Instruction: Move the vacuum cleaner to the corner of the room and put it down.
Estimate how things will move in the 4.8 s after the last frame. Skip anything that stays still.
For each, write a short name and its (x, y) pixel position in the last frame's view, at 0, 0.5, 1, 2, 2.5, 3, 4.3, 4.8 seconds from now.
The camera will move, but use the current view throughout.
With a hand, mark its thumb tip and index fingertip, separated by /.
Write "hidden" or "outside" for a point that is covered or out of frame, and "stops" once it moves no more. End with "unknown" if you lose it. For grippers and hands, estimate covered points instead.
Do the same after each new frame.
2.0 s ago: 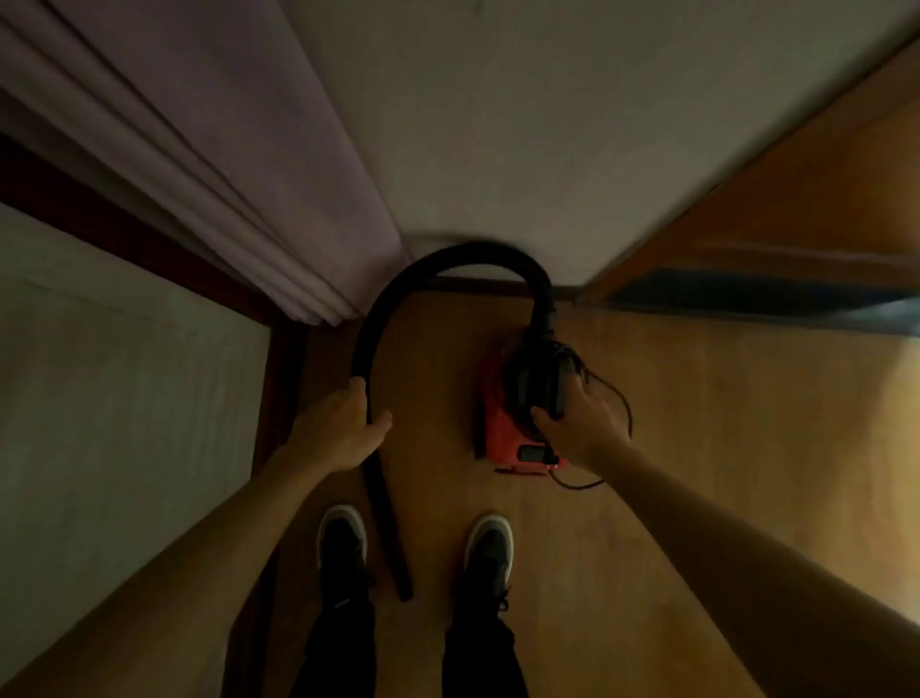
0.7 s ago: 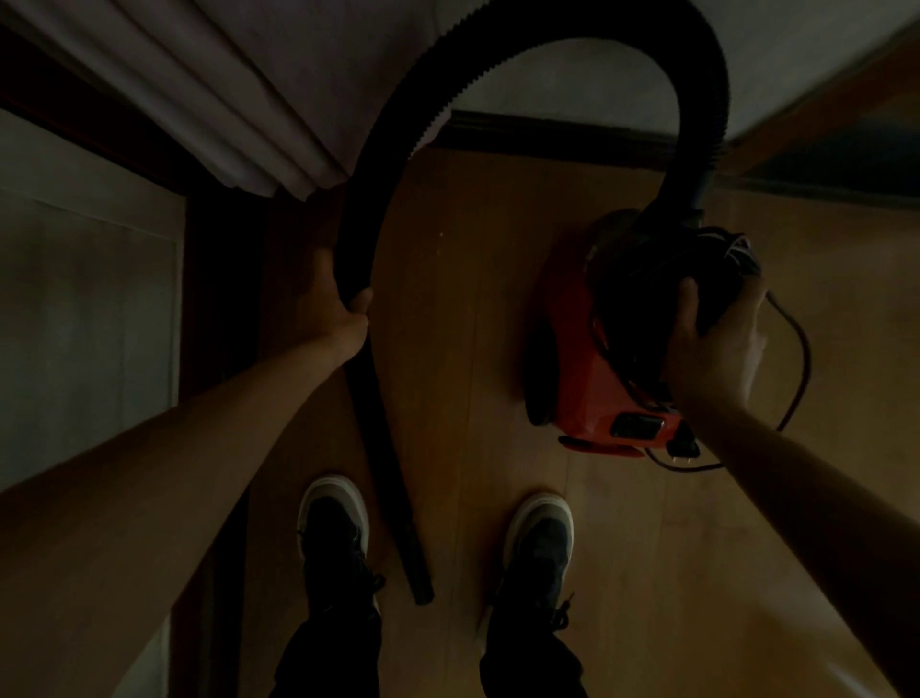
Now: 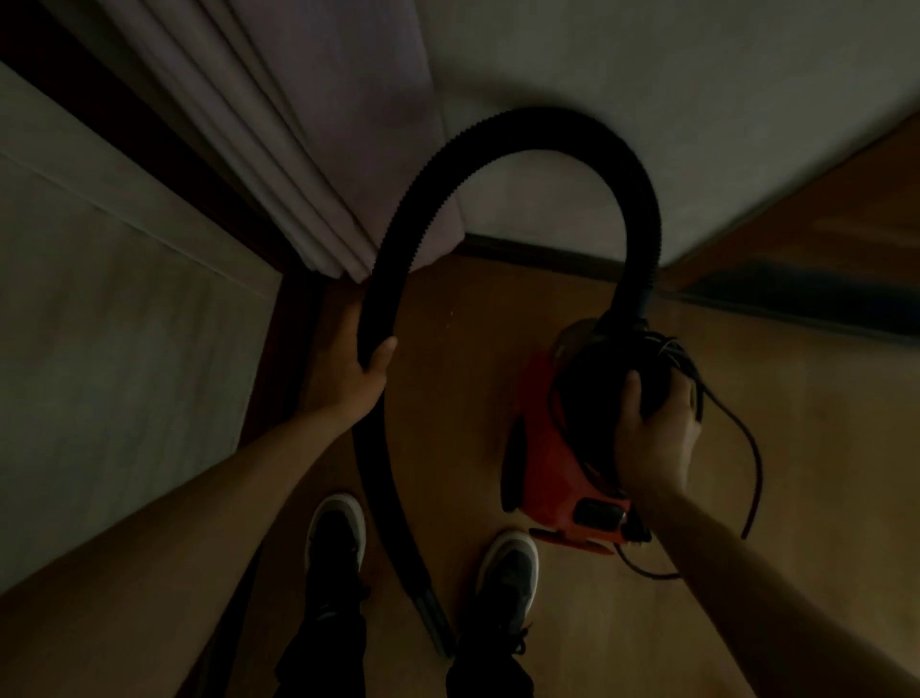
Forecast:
red canister vacuum cleaner: (592, 432) (876, 554) hidden hidden hidden hidden hidden hidden
black ribbed vacuum hose: (427, 194) outside hidden hidden hidden hidden hidden hidden
black power cord with plug: (635, 527) outside hidden hidden hidden hidden hidden hidden
left hand: (393, 331)/(369, 290) (420, 243)/(389, 163) unknown
right hand: (636, 372)/(661, 357) outside unknown

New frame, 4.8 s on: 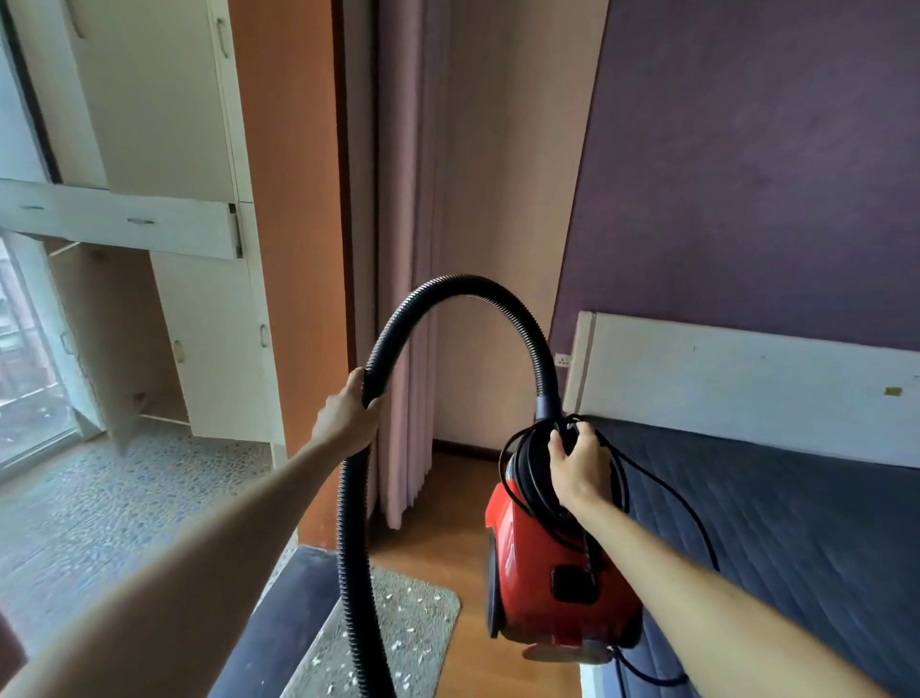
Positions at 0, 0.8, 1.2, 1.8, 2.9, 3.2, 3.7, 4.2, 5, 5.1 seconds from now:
red canister vacuum cleaner: (553, 544) (544, 426) (557, 402) (574, 375) (519, 344) (505, 342) (492, 344) (487, 393) (467, 466) (467, 475)
black ribbed vacuum hose: (392, 335) (448, 292) (470, 287) (490, 278) (450, 272) (439, 277) (433, 292) (421, 361) (401, 468) (403, 479)
black power cord with plug: (594, 567) (567, 440) (574, 409) (591, 378) (535, 339) (522, 331) hidden hidden hidden hidden
left hand: (381, 395)/(369, 369) (438, 330)/(430, 316) (459, 324)/(449, 314) (478, 313)/(465, 305) (438, 304)/(429, 301) (430, 311)/(420, 307) (429, 327)/(416, 321) (433, 391)/(418, 388) (430, 492)/(416, 496) (429, 500)/(415, 505)
right hand: (557, 432)/(570, 428) (552, 360)/(562, 361) (559, 347)/(565, 348) (567, 329)/(572, 329) (509, 314)/(512, 315) (492, 314)/(494, 314) (474, 325)/(475, 327) (465, 377)/(466, 377) (453, 454)/(452, 452) (453, 463)/(452, 461)

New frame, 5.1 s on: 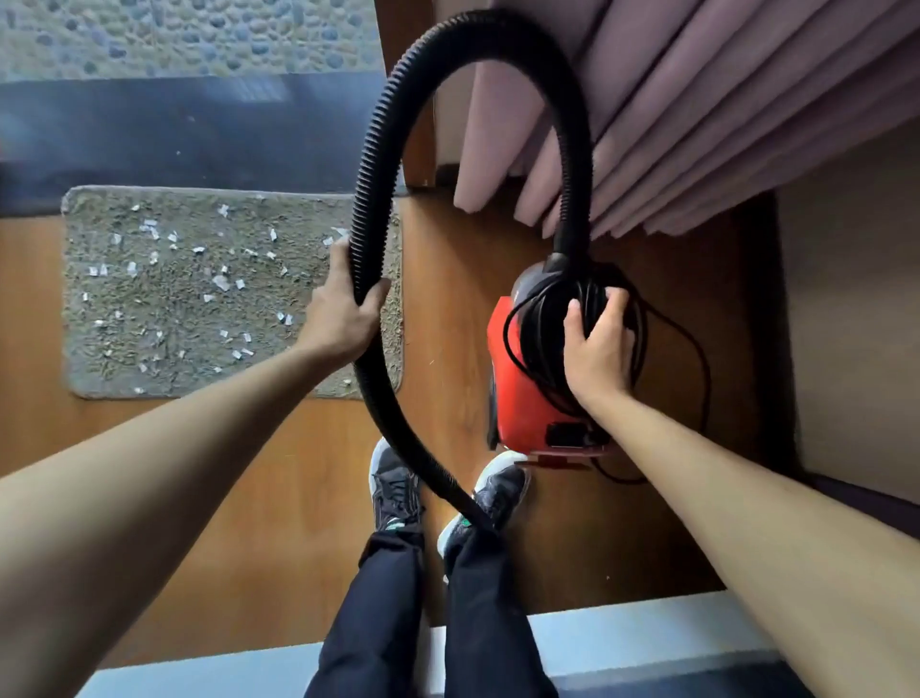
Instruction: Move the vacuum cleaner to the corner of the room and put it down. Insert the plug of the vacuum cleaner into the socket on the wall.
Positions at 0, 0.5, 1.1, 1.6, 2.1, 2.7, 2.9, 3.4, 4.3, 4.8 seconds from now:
red canister vacuum cleaner: (549, 367) (520, 365) (517, 355) (511, 348) (516, 353) (527, 364) stops
black ribbed vacuum hose: (382, 151) (391, 201) (397, 212) (384, 224) (381, 213) (451, 172) stops
left hand: (385, 278)/(359, 243) (395, 281)/(374, 254) (398, 281)/(381, 252) (398, 296)/(379, 279) (384, 301)/(357, 291) (496, 26)/outside outside unknown
right hand: (580, 303)/(600, 295) (537, 317)/(553, 311) (533, 308)/(547, 304) (528, 312)/(544, 307) (529, 328)/(552, 314) (684, 84)/outside unknown

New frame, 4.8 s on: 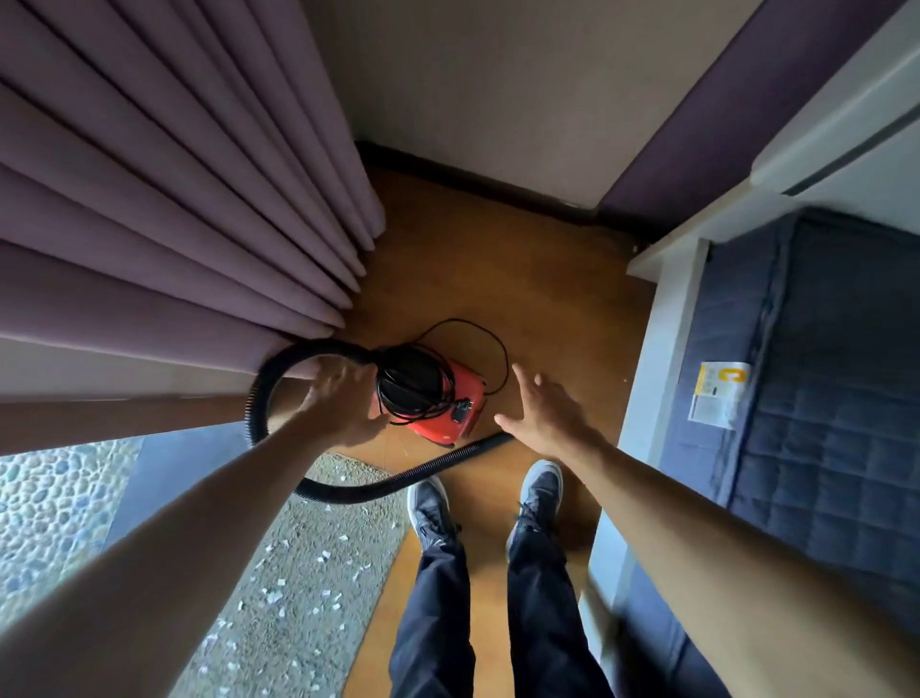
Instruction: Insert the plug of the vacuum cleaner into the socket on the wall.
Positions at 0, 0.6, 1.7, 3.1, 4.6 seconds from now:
black power cord with plug: (461, 412) (461, 412) (478, 367) outside outside
left hand: (390, 415)/(371, 368) (397, 441)/(382, 397) (378, 389)/(386, 361) (641, 215)/(622, 224) (780, 157)/(779, 153)
right hand: (493, 413)/(519, 359) (450, 461)/(471, 428) (464, 363)/(459, 365) (773, 6)/(783, 4) outside

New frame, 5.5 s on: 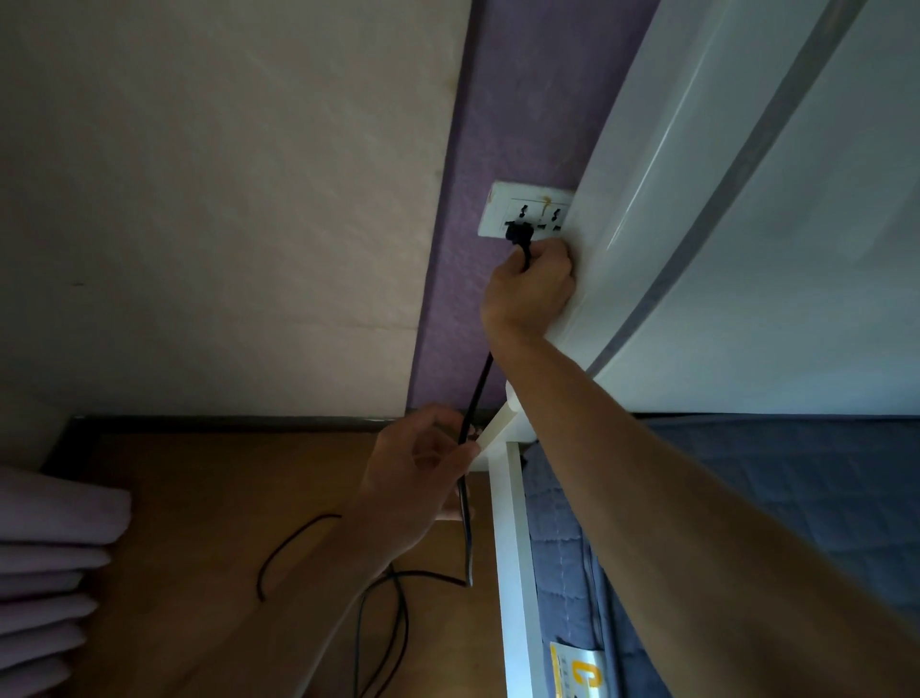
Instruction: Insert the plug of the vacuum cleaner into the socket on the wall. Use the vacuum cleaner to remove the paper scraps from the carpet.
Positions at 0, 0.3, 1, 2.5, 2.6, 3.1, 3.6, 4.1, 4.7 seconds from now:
left hand: (475, 444)/(475, 437) (472, 435)/(475, 427) (455, 434)/(452, 418) outside outside outside outside outside outside
right hand: (526, 254)/(526, 251) (522, 250)/(520, 250) (505, 250)/(524, 242) outside outside outside outside outside outside

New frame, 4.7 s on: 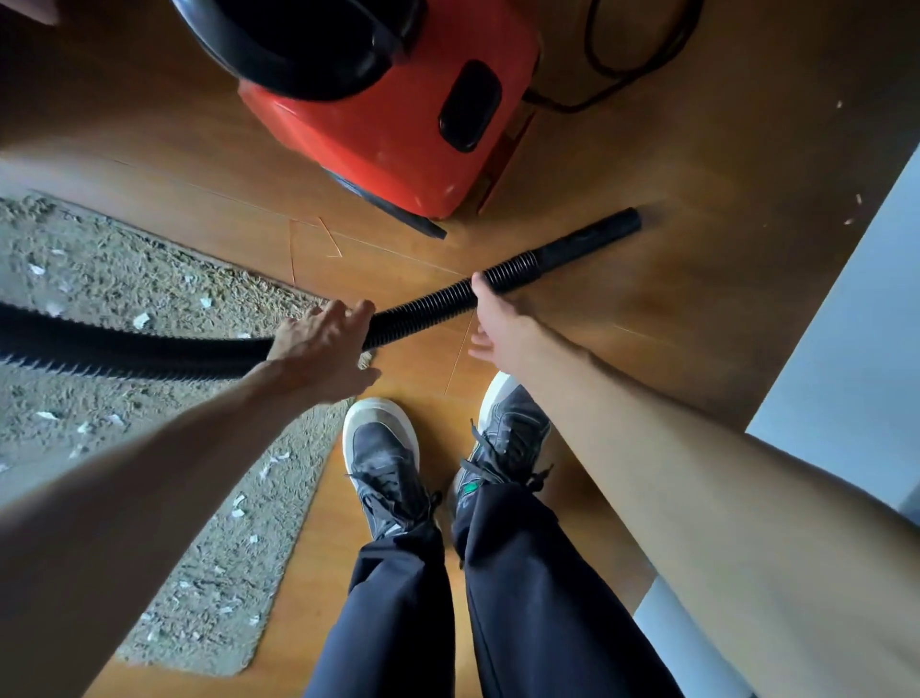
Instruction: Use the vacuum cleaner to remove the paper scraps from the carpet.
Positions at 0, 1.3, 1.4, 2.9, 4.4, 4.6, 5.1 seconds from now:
black ribbed vacuum hose: (101, 353) hidden hidden outside outside outside outside
left hand: (381, 369)/(365, 311) (216, 480)/(195, 358) (168, 506)/(151, 386) (170, 648)/(30, 616) (268, 511)/(136, 468) (269, 528)/(142, 483) (289, 575)/(194, 523)

